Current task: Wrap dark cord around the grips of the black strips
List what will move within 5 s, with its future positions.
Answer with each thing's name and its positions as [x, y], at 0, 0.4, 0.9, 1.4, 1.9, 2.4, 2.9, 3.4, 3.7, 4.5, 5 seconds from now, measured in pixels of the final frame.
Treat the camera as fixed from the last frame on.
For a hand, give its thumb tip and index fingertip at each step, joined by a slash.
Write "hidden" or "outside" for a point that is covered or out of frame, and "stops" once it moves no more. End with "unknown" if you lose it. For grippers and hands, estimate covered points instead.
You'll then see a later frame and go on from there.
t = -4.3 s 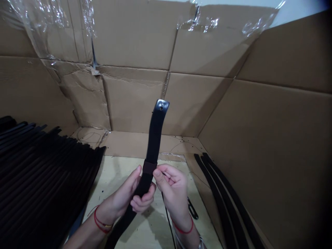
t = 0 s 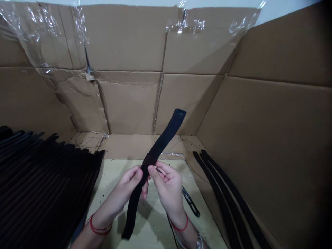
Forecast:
curved black plastic strip: [142, 181] [138, 185] [139, 189] [142, 180] [143, 176] [139, 178] [140, 183] [143, 184] [145, 181] [143, 181] [145, 168]
dark cord: [169, 220] [162, 215] [166, 215] [168, 212] [169, 217] [167, 220] [168, 219] [169, 223] [169, 218] [164, 214] [156, 197]
left hand: [144, 167]/[149, 181] [138, 172]/[142, 197] [134, 178]/[143, 200] [146, 178]/[148, 189] [144, 168]/[146, 179] [148, 174]/[148, 177] [138, 170]/[142, 194] [137, 169]/[144, 196] [144, 168]/[153, 185] [141, 173]/[145, 193] [145, 170]/[148, 176]
right hand: [148, 165]/[145, 166] [144, 176]/[137, 166] [148, 174]/[142, 176] [149, 170]/[145, 167] [149, 163]/[145, 170] [143, 168]/[141, 164] [145, 169]/[148, 177] [148, 169]/[151, 175] [152, 162]/[152, 168] [149, 172]/[140, 169] [148, 163]/[144, 163]

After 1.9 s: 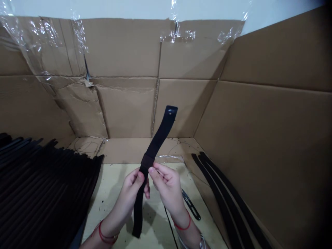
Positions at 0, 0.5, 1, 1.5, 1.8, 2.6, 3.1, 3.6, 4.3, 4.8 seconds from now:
curved black plastic strip: [142, 178] [138, 181] [140, 185] [142, 187] [144, 183] [143, 183] [144, 171] [141, 159] [149, 142] [146, 141]
dark cord: [168, 218] [166, 221] [167, 219] [168, 223] [168, 219] [163, 215] [155, 199] [148, 188] [155, 168] [152, 172]
left hand: [143, 170]/[145, 182] [147, 176]/[147, 180] [137, 173]/[142, 197] [136, 172]/[143, 199] [143, 171]/[152, 188] [140, 175]/[145, 195] [144, 173]/[147, 179] [143, 160]/[139, 176] [148, 141]/[151, 150] [148, 141]/[140, 149]
right hand: [148, 165]/[144, 172] [142, 170]/[140, 167] [144, 172]/[147, 179] [147, 171]/[150, 177] [151, 165]/[151, 170] [148, 173]/[139, 172] [147, 165]/[143, 166] [142, 155]/[135, 155] [145, 141]/[142, 141] [150, 136]/[149, 143]

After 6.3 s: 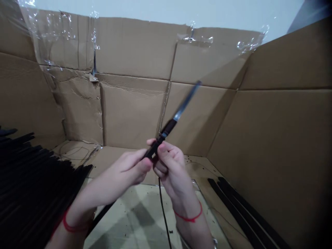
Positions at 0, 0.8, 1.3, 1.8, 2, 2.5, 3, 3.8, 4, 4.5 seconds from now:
dark cord: [162, 206] [165, 208] [166, 208] [170, 205] [165, 209] [173, 212] [173, 217] [167, 215] [164, 217] [171, 215]
left hand: [155, 156]/[154, 172] [152, 146]/[145, 163] [156, 151]/[149, 161] [153, 151]/[151, 166] [151, 149]/[139, 161] [154, 146]/[154, 173] [150, 142]/[150, 165] [158, 152]/[148, 170] [154, 147]/[146, 162] [151, 147]/[152, 174]
right hand: [155, 141]/[148, 148] [164, 140]/[158, 143] [163, 140]/[159, 146] [150, 148]/[149, 144] [155, 142]/[151, 142] [157, 142]/[148, 144] [151, 147]/[145, 146] [152, 146]/[153, 160] [154, 142]/[159, 162] [148, 146]/[151, 160]

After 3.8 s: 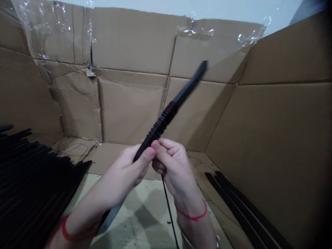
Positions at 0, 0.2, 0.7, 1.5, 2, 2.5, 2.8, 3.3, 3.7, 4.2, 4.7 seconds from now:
curved black plastic strip: [150, 138] [153, 136] [154, 143] [158, 140] [177, 151] [159, 158] [156, 150] [157, 151] [158, 143] [152, 146] [169, 144]
dark cord: [168, 204] [165, 207] [172, 204] [172, 210] [195, 209] [181, 205] [181, 207] [182, 211] [182, 213] [173, 211] [196, 238]
left hand: [159, 145]/[149, 163] [155, 140]/[147, 156] [151, 140]/[153, 167] [159, 141]/[153, 169] [174, 152]/[167, 176] [159, 146]/[166, 172] [156, 143]/[152, 165] [154, 141]/[155, 172] [165, 151]/[160, 161] [136, 152]/[134, 153] [132, 160]/[129, 155]
right hand: [152, 139]/[154, 153] [155, 135]/[159, 155] [148, 138]/[151, 153] [157, 137]/[162, 153] [190, 130]/[200, 155] [169, 141]/[163, 151] [158, 148]/[157, 153] [162, 141]/[150, 138] [157, 138]/[151, 141] [146, 140]/[162, 150] [162, 137]/[175, 150]

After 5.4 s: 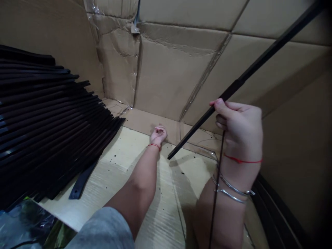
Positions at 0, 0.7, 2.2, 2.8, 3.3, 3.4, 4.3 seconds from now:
curved black plastic strip: [218, 104] [214, 104] [209, 97] [217, 102] [210, 95] [213, 102] [226, 105]
dark cord: [218, 176] [215, 177] [206, 180] [225, 176] [238, 161] [249, 163] [253, 168]
left hand: [145, 130]/[148, 129] [160, 122]/[162, 122] unknown
right hand: [214, 102]/[212, 109] [209, 100]/[206, 105] [212, 86]/[197, 100] [225, 88]/[210, 99] [224, 88]/[214, 105] [230, 90]/[218, 104] [252, 86]/[217, 92]

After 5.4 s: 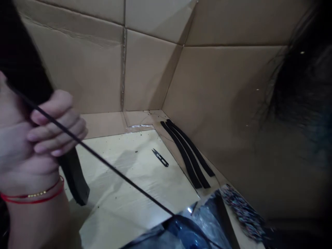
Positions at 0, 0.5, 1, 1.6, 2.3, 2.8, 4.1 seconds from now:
curved black plastic strip: hidden [54, 94] [41, 89] [117, 100] [123, 103] [123, 99] [129, 101]
dark cord: hidden [124, 162] [91, 172] [122, 139] [141, 142] stops

